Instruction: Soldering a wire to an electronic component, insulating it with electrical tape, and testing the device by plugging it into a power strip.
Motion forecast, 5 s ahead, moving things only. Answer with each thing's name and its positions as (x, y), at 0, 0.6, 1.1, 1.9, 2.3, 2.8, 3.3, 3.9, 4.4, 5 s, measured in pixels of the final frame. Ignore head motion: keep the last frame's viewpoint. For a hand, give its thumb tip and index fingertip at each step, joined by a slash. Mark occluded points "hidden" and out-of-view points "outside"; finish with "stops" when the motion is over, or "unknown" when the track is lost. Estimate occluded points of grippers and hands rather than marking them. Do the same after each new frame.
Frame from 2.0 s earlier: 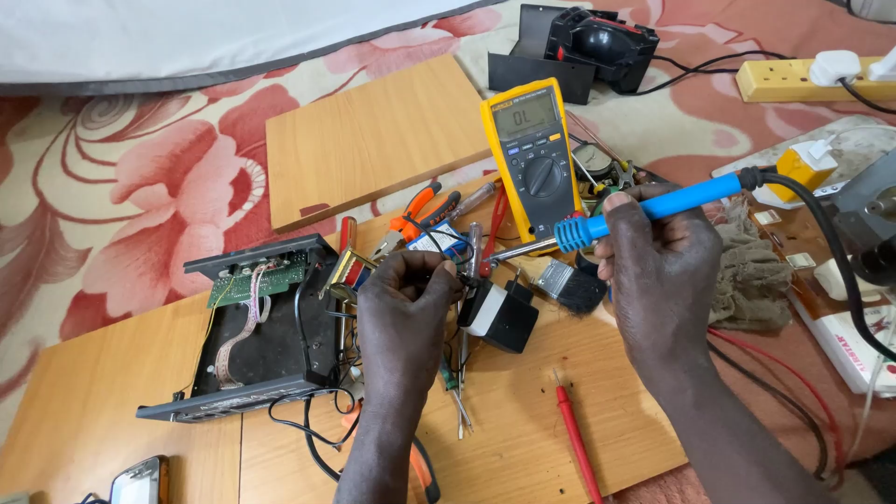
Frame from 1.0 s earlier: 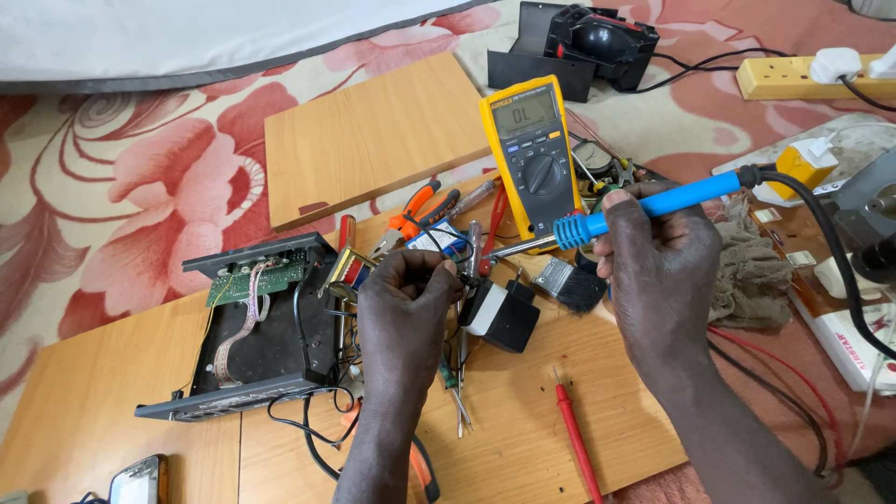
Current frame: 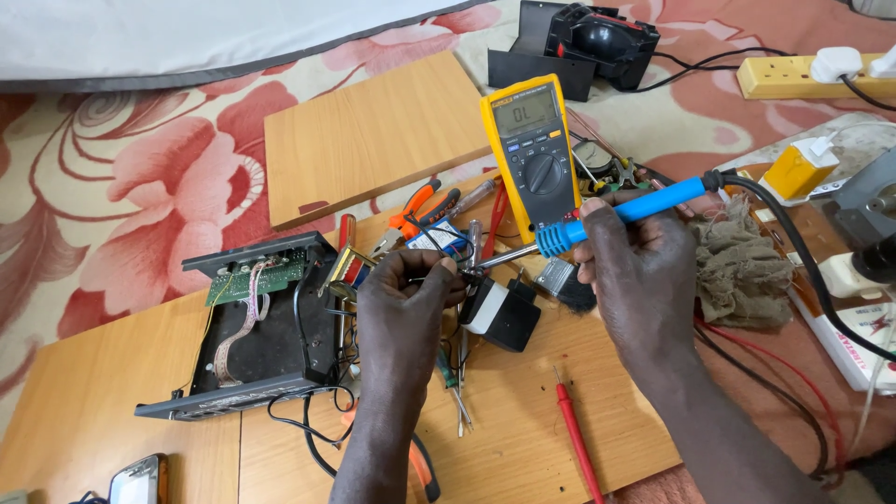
blue soldering iron: (588, 227) (604, 207) (618, 211) (624, 214) (626, 213) (635, 212) (635, 212) (634, 215) (634, 218) (617, 225)
black power adapter with white band: (501, 315) (501, 315) (501, 315) (507, 316) (510, 317) (515, 322) (517, 327) (518, 333) (523, 336) (527, 337)
thin black wire: (441, 249) (438, 243) (444, 246) (448, 253) (452, 262) (455, 264) (458, 275) (458, 280) stops
left hand: (450, 257)/(449, 259) (445, 252)/(436, 251) (454, 261)/(449, 256) (454, 265)/(463, 249) (457, 262)/(470, 259) (456, 269)/(465, 261) (457, 269)/(472, 270) (459, 280)/(474, 282) stops
right hand: (590, 208)/(580, 217) (609, 190)/(597, 201) (630, 187)/(618, 205) (638, 193)/(622, 209) (640, 191)/(622, 216) (651, 189)/(626, 203) (650, 189)/(632, 204) (650, 189)/(632, 204) (651, 194)/(632, 207) (623, 200)/(611, 214)

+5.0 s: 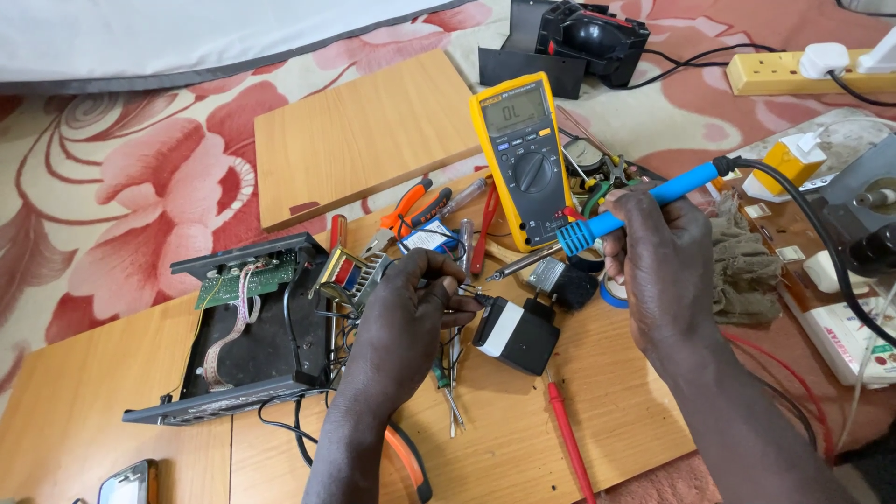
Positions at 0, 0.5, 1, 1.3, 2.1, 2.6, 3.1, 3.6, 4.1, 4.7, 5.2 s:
left hand: (445, 278)/(464, 275) (458, 272)/(472, 267) (456, 275)/(471, 274) (455, 275)/(471, 277) (455, 279)/(472, 277) (459, 285)/(474, 283) (459, 286)/(473, 283) (460, 285)/(474, 283) (463, 287)/(475, 279) (461, 287)/(477, 287) (464, 289)/(478, 289)
right hand: (612, 197)/(601, 211) (624, 190)/(617, 203) (624, 192)/(613, 206) (618, 194)/(607, 211) (606, 205)/(599, 220) (606, 204)/(594, 219) (603, 207)/(596, 224) stops

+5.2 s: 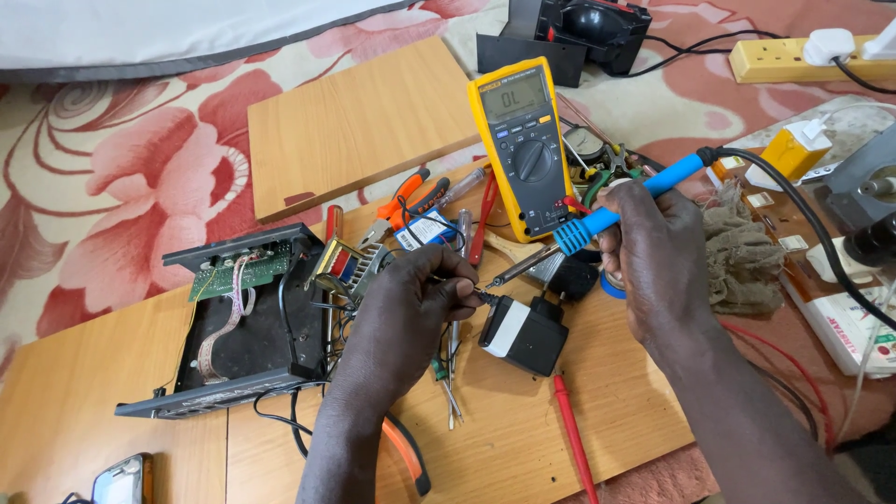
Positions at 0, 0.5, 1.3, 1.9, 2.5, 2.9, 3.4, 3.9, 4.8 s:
left hand: (463, 279)/(477, 279) (465, 279)/(476, 280) (459, 283)/(474, 282) (463, 284)/(475, 282) (462, 283)/(475, 281) (461, 283)/(475, 283) (461, 282)/(476, 281) (457, 282)/(475, 276) (456, 281)/(468, 249)

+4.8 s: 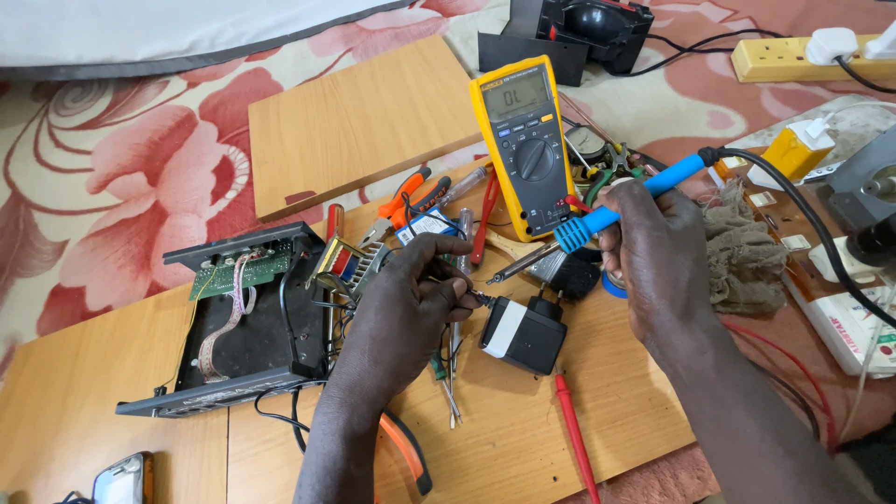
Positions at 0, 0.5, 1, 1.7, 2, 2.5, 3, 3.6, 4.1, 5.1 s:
blue soldering iron: (599, 220) (598, 220) (599, 219) (600, 219) (603, 217) (618, 214) (644, 217) (657, 221) (693, 229) outside
right hand: (604, 194)/(597, 211) (603, 191)/(600, 210) (604, 192)/(599, 211) (605, 192)/(598, 208) (609, 192)/(600, 207) (619, 187)/(609, 202) (656, 180)/(629, 202) (668, 186)/(640, 211) (700, 197)/(688, 211) outside

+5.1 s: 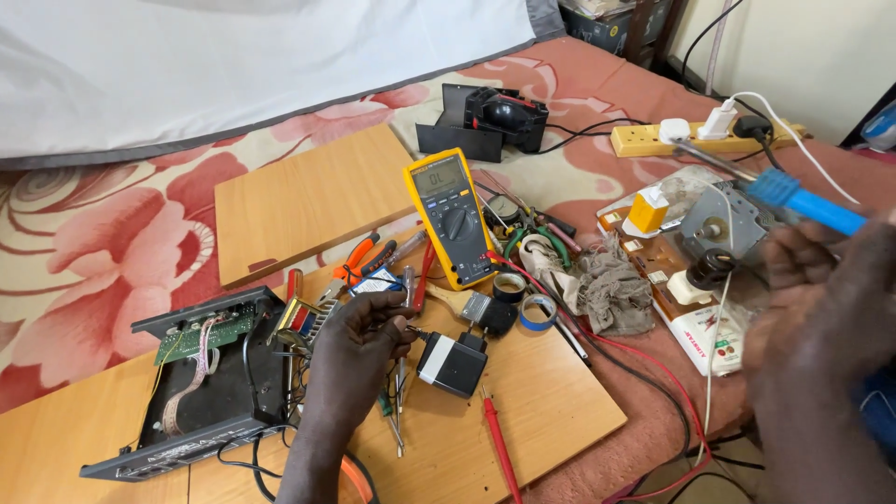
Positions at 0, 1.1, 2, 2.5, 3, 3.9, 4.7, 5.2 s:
blue soldering iron: (787, 195) (833, 291) (820, 283) (820, 283) hidden hidden hidden hidden
black power adapter with white band: (452, 364) (452, 364) (452, 364) (449, 357) (446, 344) (441, 330) (435, 333) (431, 338)
thin black wire: (399, 322) (401, 322) (399, 319) (398, 317) (390, 280) (400, 263) (390, 294) (390, 294)
strip of white tape: hidden hidden hidden hidden hidden (358, 393) (352, 386) (399, 341)
left hand: (398, 317)/(408, 303) (404, 316)/(411, 300) (400, 312)/(408, 297) (400, 311)/(404, 291) (370, 285)/(357, 319) (341, 285)/(365, 294) (365, 405)/(365, 385) (371, 355)/(392, 352)
right hand: (882, 219)/(822, 226) (848, 324)/(850, 316) (830, 342)/(832, 319) (430, 387)/(451, 316) (435, 370)/(454, 319) (434, 359)/(449, 308) (430, 349)/(436, 304) (428, 326)/(417, 314)

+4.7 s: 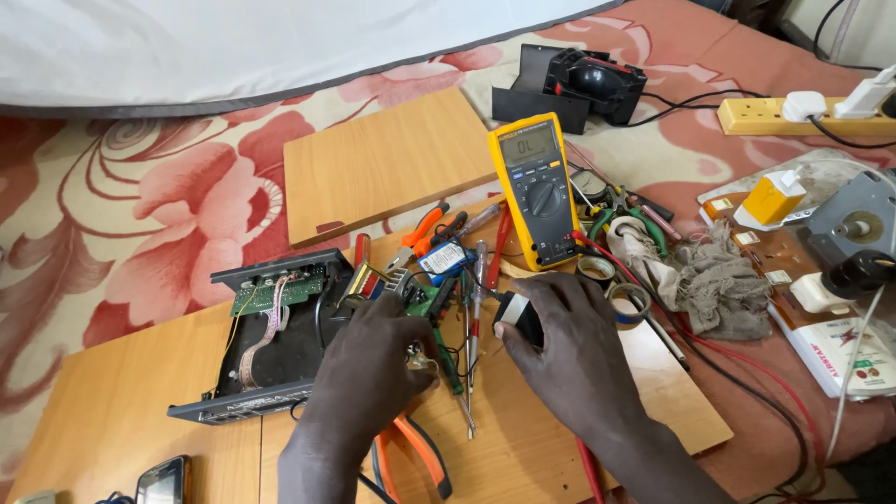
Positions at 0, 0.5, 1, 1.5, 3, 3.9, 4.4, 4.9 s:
black power adapter with white band: (522, 316) (526, 322) (532, 330) (532, 330) (532, 330) (532, 330) (532, 330) (548, 343)
strip of white tape: (419, 360) (482, 321) (495, 316) (488, 296) (522, 303) (524, 297) (532, 302) (544, 313)
left hand: (429, 380)/(430, 360) (447, 332)/(471, 331) (465, 332)/(489, 332) (488, 297)/(483, 292) (509, 319)/(501, 276) (515, 314)/(483, 299) (532, 318)/(506, 307) (547, 326)/(508, 303)
right hand: (503, 331)/(513, 283) (511, 307)/(494, 292) (506, 314)/(495, 294) (499, 327)/(490, 315) (567, 267)/(536, 275) (545, 288)/(545, 283) (563, 294)/(558, 288) (571, 289)/(571, 290)

